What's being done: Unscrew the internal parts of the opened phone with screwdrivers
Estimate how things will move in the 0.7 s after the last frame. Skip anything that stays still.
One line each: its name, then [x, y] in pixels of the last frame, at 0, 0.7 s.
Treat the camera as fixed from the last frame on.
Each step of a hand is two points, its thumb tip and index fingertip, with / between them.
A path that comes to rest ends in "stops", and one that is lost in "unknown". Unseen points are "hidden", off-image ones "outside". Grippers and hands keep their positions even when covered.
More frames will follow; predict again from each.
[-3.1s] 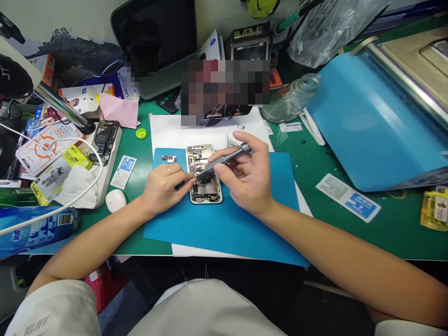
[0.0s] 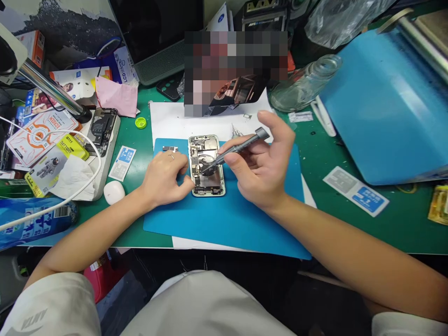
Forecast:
grey metal precision screwdriver: [234, 149] [216, 171]
left hand: [187, 176]/[183, 177] [201, 185]/[185, 185]
right hand: [224, 159]/[252, 120] [211, 182]/[213, 166]

